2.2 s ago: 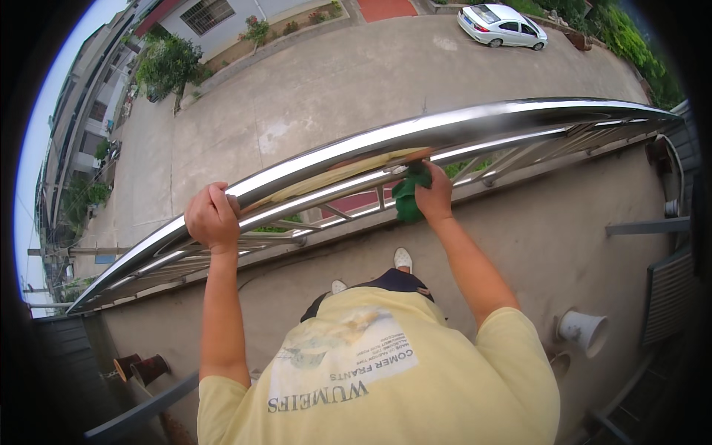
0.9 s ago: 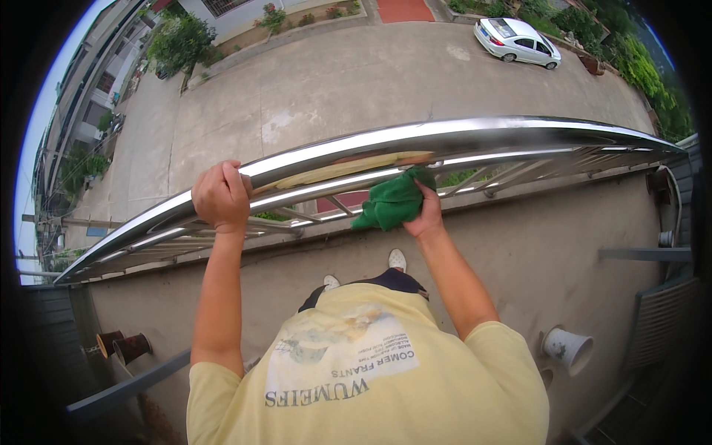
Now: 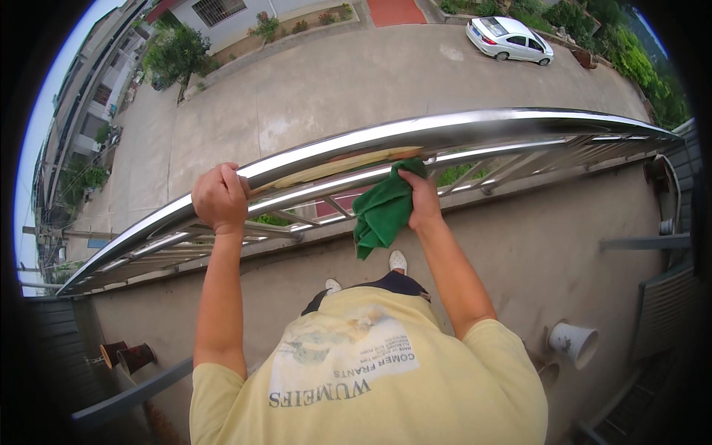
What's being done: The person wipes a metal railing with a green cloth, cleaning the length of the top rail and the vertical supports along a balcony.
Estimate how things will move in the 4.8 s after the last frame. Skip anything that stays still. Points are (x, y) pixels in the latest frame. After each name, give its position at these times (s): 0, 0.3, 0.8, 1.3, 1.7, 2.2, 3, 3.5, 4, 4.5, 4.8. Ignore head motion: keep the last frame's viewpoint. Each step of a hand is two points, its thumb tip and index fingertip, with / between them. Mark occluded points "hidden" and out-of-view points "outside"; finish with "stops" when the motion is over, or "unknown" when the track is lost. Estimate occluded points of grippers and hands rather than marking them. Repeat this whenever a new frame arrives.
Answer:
green cloth: (385, 209) (400, 206) (394, 174) (395, 183) (383, 201) (431, 196) (384, 188) (360, 182) (314, 204) (230, 239) (289, 216)
left hand: (227, 166)/(236, 170) (226, 165)/(233, 168) (229, 166)/(237, 169) (228, 163)/(235, 165) (226, 165)/(234, 168) (226, 166)/(235, 169) (226, 165)/(234, 167) (229, 167)/(236, 171) (231, 169)/(238, 177) (245, 164)/(245, 171) (178, 200)/(181, 188)
right hand: (403, 170)/(399, 168) (411, 179)/(405, 178) (392, 181)/(395, 166) (408, 196)/(400, 170) (403, 190)/(393, 169) (449, 176)/(453, 172) (387, 182)/(392, 178) (353, 190)/(363, 174) (309, 202)/(319, 191) (239, 234)/(233, 218) (294, 200)/(300, 199)

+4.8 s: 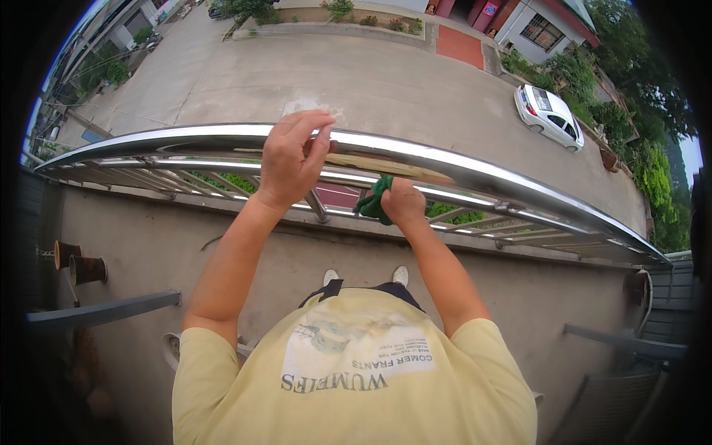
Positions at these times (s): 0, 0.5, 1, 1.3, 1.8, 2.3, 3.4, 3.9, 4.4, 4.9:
green cloth: (375, 201) (440, 207) (321, 196) (364, 199) (468, 215) (480, 224) (268, 210) (227, 207) (233, 187) (296, 178)
left hand: (324, 130)/(332, 119) (271, 126)/(275, 121) (268, 122)/(272, 118) (257, 121)/(259, 119) (255, 121)/(259, 118) (261, 121)/(264, 119) (187, 163)/(195, 156) (230, 196)/(248, 190) (225, 181)/(239, 171) (297, 186)/(300, 181)
right hand: (390, 189)/(391, 190) (441, 166)/(452, 161) (319, 179)/(325, 177) (371, 179)/(368, 175) (472, 226)/(484, 210) (494, 227)/(492, 223) (267, 219)/(270, 214) (220, 222)/(221, 204) (302, 138)/(294, 128) (376, 121)/(380, 120)

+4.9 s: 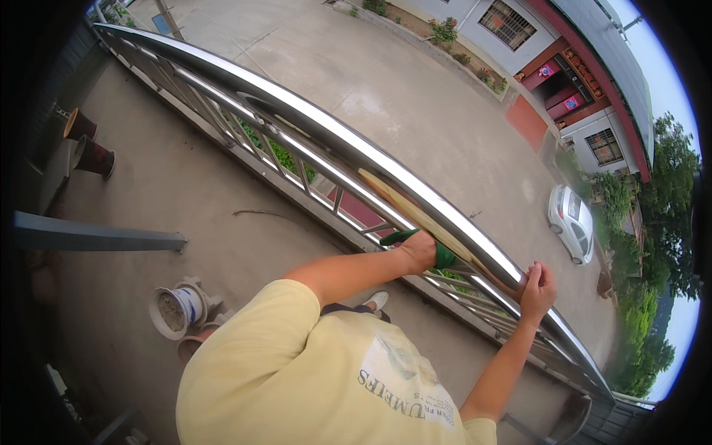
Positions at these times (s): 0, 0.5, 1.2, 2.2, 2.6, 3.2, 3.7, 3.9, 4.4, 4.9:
green cloth: (434, 251) (365, 195) (308, 162) (402, 233) (358, 206) (262, 129) (274, 146) (273, 143) (243, 136) (255, 118)
left hand: (432, 260)/(437, 257) (360, 201)/(367, 196) (327, 164)/(327, 158) (428, 259)/(434, 255) (348, 223)/(359, 211) (294, 119)/(285, 119) (287, 133)/(280, 131) (284, 135)/(278, 131) (247, 123)/(243, 119) (269, 105)/(270, 117)
right hand: (538, 267)/(536, 263) (541, 267)/(539, 265) (541, 266)/(538, 265) (542, 272)/(539, 270) (547, 268)/(547, 266) (549, 268)/(550, 266) (543, 271)/(545, 268) (542, 271)/(543, 268) (546, 275)/(548, 272) (514, 240)/(515, 233)

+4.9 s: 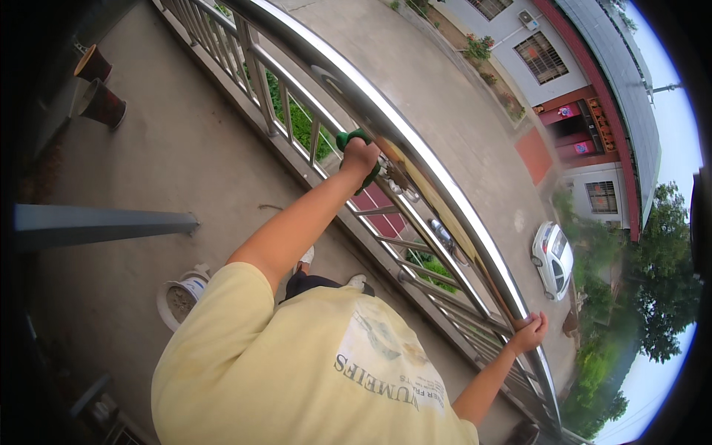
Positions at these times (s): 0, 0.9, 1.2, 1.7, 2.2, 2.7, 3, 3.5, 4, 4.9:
green cloth: (356, 150) (352, 194) (339, 153) (355, 160) (361, 189) (364, 182) (372, 197) (368, 196) (377, 195) (385, 210)
left hand: (379, 144)/(373, 155) (356, 208)/(359, 199) (349, 171)/(355, 163) (374, 183)/(370, 176) (366, 207)/(368, 202) (373, 204)/(368, 204) (375, 193)/(378, 193) (365, 218)/(367, 216) (372, 220)/(373, 215) (397, 233)/(397, 229)

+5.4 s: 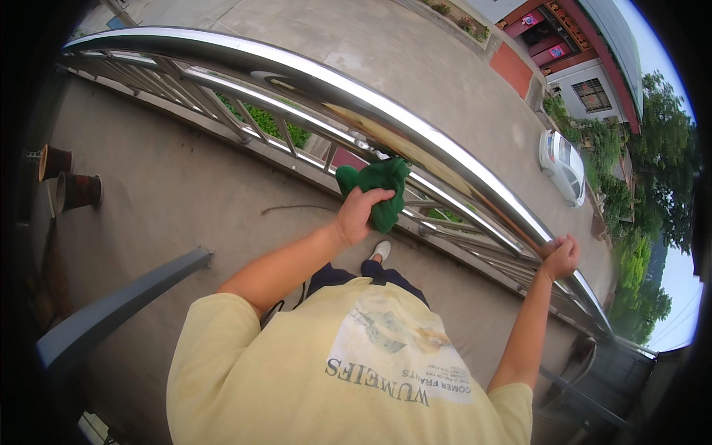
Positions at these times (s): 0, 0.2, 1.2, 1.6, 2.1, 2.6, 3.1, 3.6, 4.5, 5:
green cloth: (378, 187) (340, 163) (333, 172) (315, 131) (310, 155) (319, 158) (336, 156) (355, 155) (307, 129) (244, 113)
left hand: (389, 191)/(394, 184) (361, 176)/(362, 171) (318, 154)/(333, 146) (326, 151)/(319, 143) (323, 143)/(324, 124) (331, 152)/(337, 134) (342, 153)/(341, 136) (349, 151)/(366, 140) (274, 110)/(283, 100) (209, 96)/(209, 98)
right hand: (568, 241)/(567, 234) (568, 241)/(566, 235) (566, 241)/(565, 234) (563, 238)/(563, 231) (563, 234)/(560, 230) (559, 236)/(559, 232) (565, 253)/(569, 245) (420, 107)/(407, 92) (389, 75)/(393, 79) (390, 78)/(393, 80)

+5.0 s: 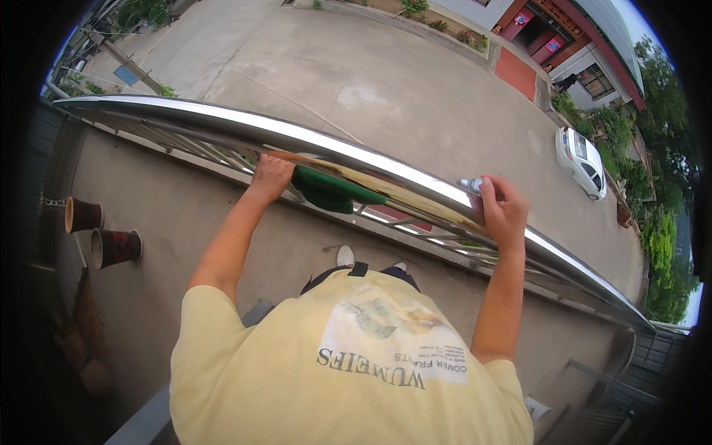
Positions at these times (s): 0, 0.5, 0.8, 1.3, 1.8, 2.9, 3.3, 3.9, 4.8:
green cloth: (328, 190) (332, 190) (294, 176) (293, 185) (276, 166) (222, 151) (232, 150) (243, 149) (185, 131)
left hand: (288, 174)/(288, 176) (314, 192)/(322, 177) (333, 184)/(335, 181) (291, 164)/(292, 150) (299, 172)/(304, 159) (226, 160)/(225, 141) (265, 155)/(273, 141) (243, 146)/(252, 129) (177, 131)/(183, 125)
right hand: (486, 182)/(486, 181) (486, 181)/(486, 180) (484, 182)/(485, 180) (480, 184)/(480, 182) (494, 177)/(487, 175) (394, 150)/(387, 145) (398, 162)/(394, 152) (318, 131)/(318, 120) (164, 142)/(158, 135)

